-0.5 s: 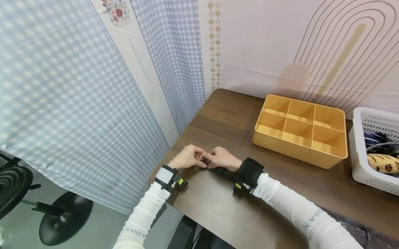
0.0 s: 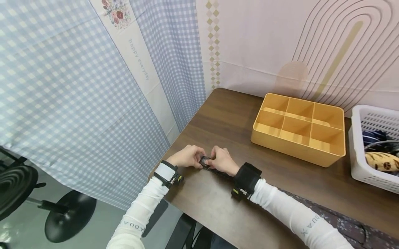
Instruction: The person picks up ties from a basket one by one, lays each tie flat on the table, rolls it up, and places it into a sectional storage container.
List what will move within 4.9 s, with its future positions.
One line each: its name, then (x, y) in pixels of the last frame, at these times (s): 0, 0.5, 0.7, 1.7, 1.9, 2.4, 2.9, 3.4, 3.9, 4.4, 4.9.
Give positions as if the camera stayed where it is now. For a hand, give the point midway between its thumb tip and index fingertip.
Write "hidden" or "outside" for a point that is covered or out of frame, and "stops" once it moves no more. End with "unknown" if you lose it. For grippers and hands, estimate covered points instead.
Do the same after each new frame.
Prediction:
dark brown floral tie: (205, 163) (206, 163) (208, 165) (213, 164) (214, 163) (216, 166) (222, 168) (225, 169) (228, 173) (232, 173) (237, 167)
left hand: (205, 164) (209, 165) (212, 167) (213, 169) (213, 168) (216, 169) (222, 172) (222, 173) (227, 176) (228, 175) (234, 169)
right hand: (210, 162) (212, 162) (214, 163) (217, 165) (216, 168) (220, 168) (226, 174) (226, 173) (231, 179) (238, 177) (246, 172)

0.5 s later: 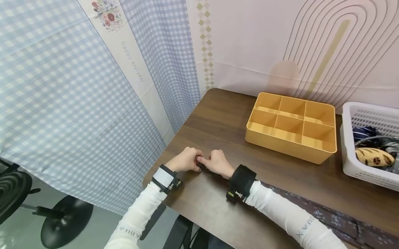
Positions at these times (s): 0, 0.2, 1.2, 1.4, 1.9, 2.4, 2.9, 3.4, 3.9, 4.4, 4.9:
dark brown floral tie: (201, 164) (203, 166) (207, 165) (209, 164) (210, 166) (216, 168) (219, 169) (223, 173) (227, 173) (232, 167) (237, 164)
left hand: (203, 166) (207, 167) (208, 169) (208, 169) (211, 169) (217, 172) (216, 173) (222, 176) (223, 175) (229, 168) (232, 167)
right hand: (206, 163) (208, 164) (211, 165) (211, 169) (214, 168) (221, 175) (220, 173) (226, 179) (233, 177) (241, 172) (238, 168)

